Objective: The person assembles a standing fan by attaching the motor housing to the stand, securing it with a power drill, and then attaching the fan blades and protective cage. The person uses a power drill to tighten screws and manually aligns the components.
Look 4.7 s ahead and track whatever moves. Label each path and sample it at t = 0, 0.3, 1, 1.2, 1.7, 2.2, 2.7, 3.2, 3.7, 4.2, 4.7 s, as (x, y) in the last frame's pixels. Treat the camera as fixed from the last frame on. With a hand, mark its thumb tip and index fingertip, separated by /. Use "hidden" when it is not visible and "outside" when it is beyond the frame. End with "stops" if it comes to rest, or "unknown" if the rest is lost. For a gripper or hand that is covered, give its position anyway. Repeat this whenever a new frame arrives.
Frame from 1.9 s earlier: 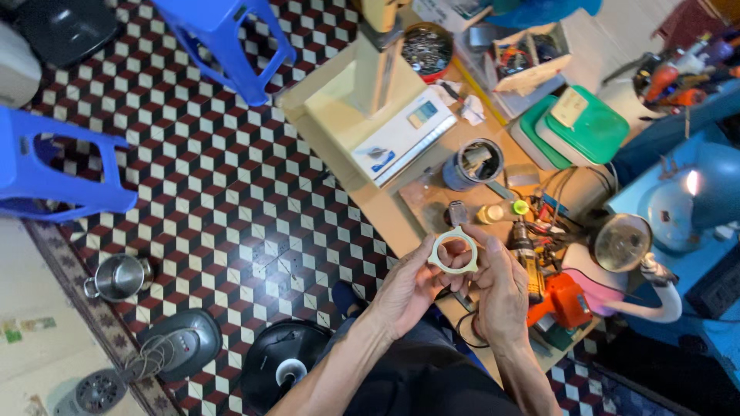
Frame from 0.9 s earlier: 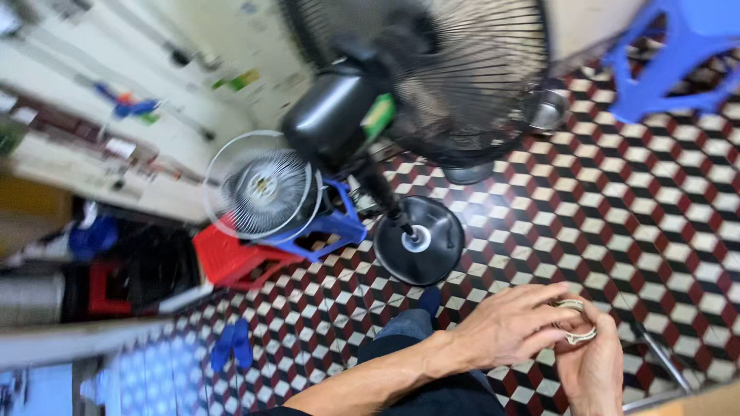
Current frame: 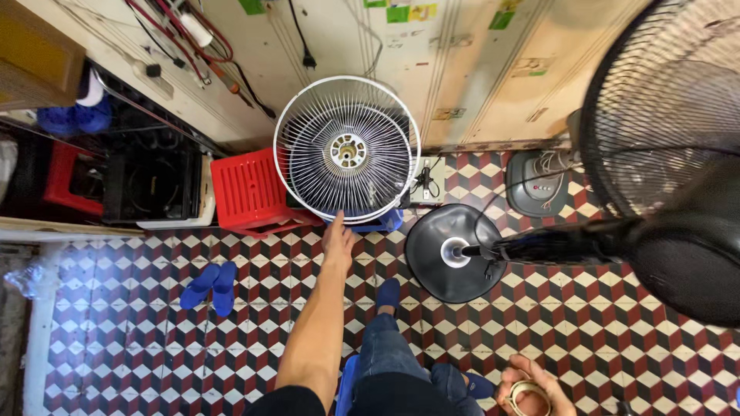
cream plastic locking ring: (528, 399) (532, 405) (524, 386) outside outside outside outside outside outside outside outside
silver wire rear fan guard: (347, 150) (348, 151) (384, 175) (606, 318) hidden hidden hidden hidden hidden hidden hidden
left hand: (340, 213)/(339, 216) (338, 216)/(333, 211) (318, 261)/(322, 229) (369, 295)/(388, 255) outside unknown
right hand: (537, 361)/(508, 356) (538, 369)/(514, 365) (492, 368)/(535, 325) outside/(625, 396) outside outside outside outside outside outside outside

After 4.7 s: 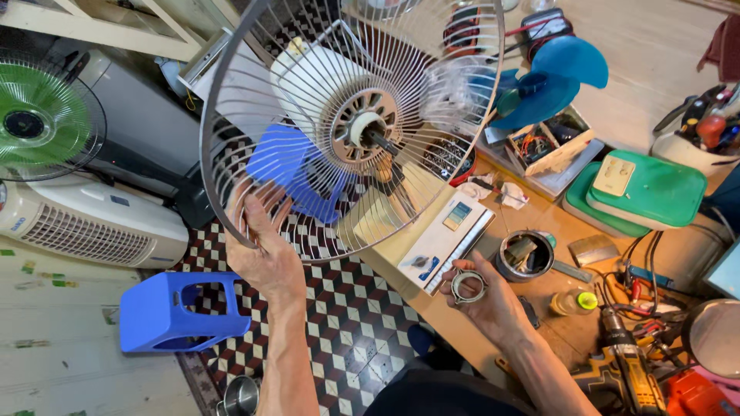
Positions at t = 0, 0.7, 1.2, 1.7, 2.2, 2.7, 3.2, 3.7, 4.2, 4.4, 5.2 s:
cream plastic locking ring: (467, 287) (462, 244) (372, 140) (362, 133) (367, 131) (362, 134) (359, 135) (358, 137) (355, 129) (344, 131) (366, 127)
right hand: (479, 254)/(458, 261) (480, 214)/(451, 220) (346, 166)/(380, 116) (350, 160)/(370, 106) (379, 104)/(391, 131) (397, 116)/(406, 81) (381, 132)/(390, 96) (391, 128)/(401, 96) (372, 138)/(390, 96) (338, 168)/(352, 101) (346, 127)/(380, 121)

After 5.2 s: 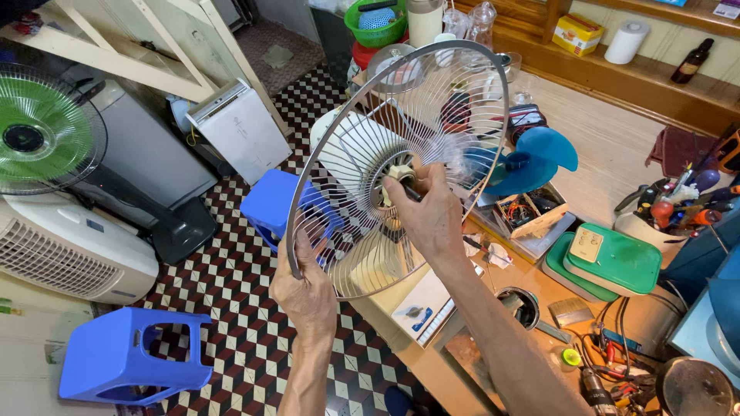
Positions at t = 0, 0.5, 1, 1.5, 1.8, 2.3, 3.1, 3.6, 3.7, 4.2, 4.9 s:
cream plastic locking ring: (398, 183) (389, 184) (392, 189) (392, 184) (391, 182) (394, 179) (432, 181) stops
silver wire rear fan guard: (397, 177) (390, 177) (390, 180) (393, 177) (391, 178) (391, 174) (378, 178) (403, 157) stops
yellow and black cordless drill: (599, 395) (599, 395) (599, 395) (599, 395) (599, 395) (599, 395) (599, 395) (599, 395) (599, 395) (599, 395) outside
green plastic box lid with label: (614, 258) (614, 258) (614, 258) (614, 258) (614, 258) (614, 258) (614, 258) (614, 258) (614, 258) (614, 258) (645, 254)
left hand: (303, 238)/(300, 221) (297, 233)/(293, 217) (297, 236)/(295, 217) (301, 234)/(298, 212) (300, 231)/(296, 211) (295, 227)/(298, 208) (288, 239)/(290, 215) (399, 367)/(395, 343) (430, 391)/(432, 378) (592, 336)/(590, 330) (640, 262)/(638, 261)
right hand: (386, 181)/(412, 179) (393, 173)/(407, 182) (385, 218)/(412, 170) (383, 207)/(397, 169) (379, 206)/(398, 168) (378, 204)/(402, 164) (422, 357)/(431, 323) outside outside outside outside

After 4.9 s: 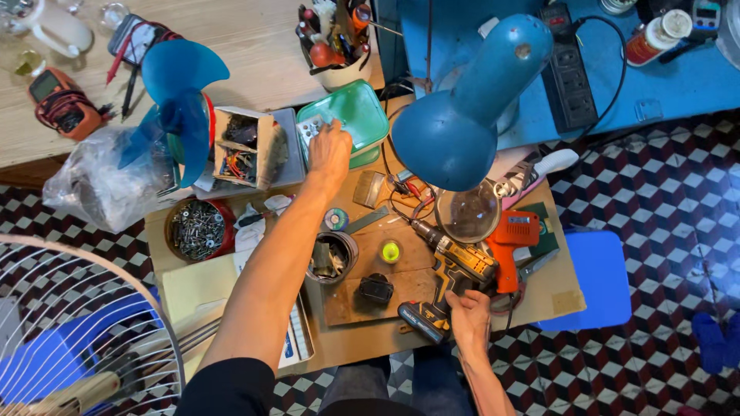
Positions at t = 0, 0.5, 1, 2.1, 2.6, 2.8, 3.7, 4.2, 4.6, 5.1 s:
yellow and black cordless drill: (456, 268) (462, 273) (511, 325) outside outside outside outside outside outside outside
green plastic box lid with label: (343, 118) (349, 120) (332, 142) stops
left hand: (339, 141)/(338, 140) (337, 143)/(343, 142) (353, 214)/(359, 216) outside outside outside outside outside outside outside
right hand: (449, 295)/(468, 293) (441, 275)/(443, 278) (479, 331)/(490, 317) outside outside outside outside outside outside outside

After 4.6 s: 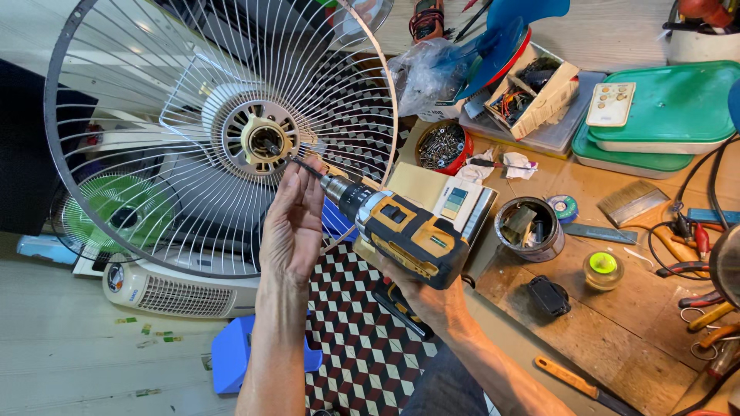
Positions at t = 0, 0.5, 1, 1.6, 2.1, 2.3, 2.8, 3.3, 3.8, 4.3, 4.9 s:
silver wire rear fan guard: (252, 138) (252, 138) (267, 140) (275, 134) (283, 133) (281, 134) (295, 130) stops
yellow and black cordless drill: (404, 240) (408, 235) (426, 216) (426, 203) (429, 205) (428, 205) (523, 254) (719, 376) (661, 335) (626, 292) (626, 292)
small bottle with green cap: (601, 270) (601, 270) (601, 270) (601, 270) (601, 270) (601, 270) (601, 270) (601, 270) (601, 270) (628, 217) (584, 199)
left hand: (293, 181)/(296, 163) (292, 190)/(297, 169) (149, 139)/(121, 117) (154, 130)/(148, 107) (156, 129)/(149, 107) (153, 131)/(146, 111) (142, 158)/(94, 137) (444, 282)/(450, 272) (453, 316)/(454, 307) (445, 330)/(444, 317) (507, 292)/(511, 278)
right hand: (384, 264)/(387, 243) (381, 260)/(383, 247) (389, 238)/(389, 228) (386, 226)/(389, 219) (387, 227)/(387, 215) (388, 227)/(388, 213) (493, 280)/(497, 275) (674, 362)/(672, 350) (639, 329)/(635, 318) (640, 227)/(681, 243) (612, 245)/(669, 224)

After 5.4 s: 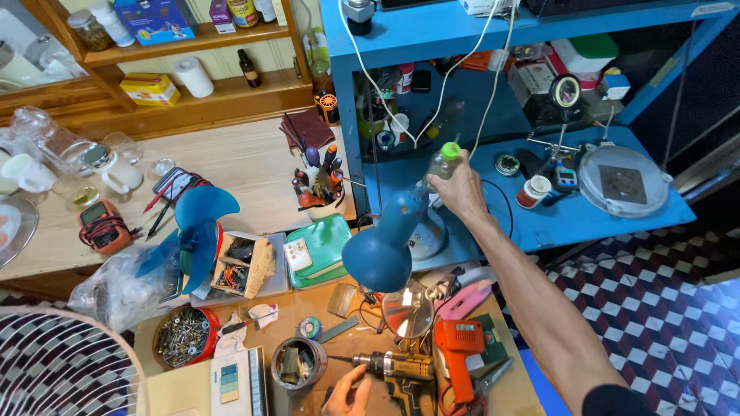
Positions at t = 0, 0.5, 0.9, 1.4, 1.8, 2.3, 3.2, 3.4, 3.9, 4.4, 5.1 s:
silver wire rear fan guard: (64, 367) (64, 367) (64, 367) (64, 367) (64, 367) (64, 367) (64, 367) (64, 367) (64, 367) outside hidden
small bottle with green cap: (444, 164) (402, 146) hidden hidden hidden hidden hidden hidden hidden hidden hidden
left hand: (369, 378)/(362, 361) (352, 376)/(341, 364) (285, 391)/(286, 378) outside outside outside outside outside outside outside outside
right hand: (433, 178)/(454, 158) (397, 177)/(408, 148) (376, 227)/(386, 206) outside outside outside outside outside outside outside outside

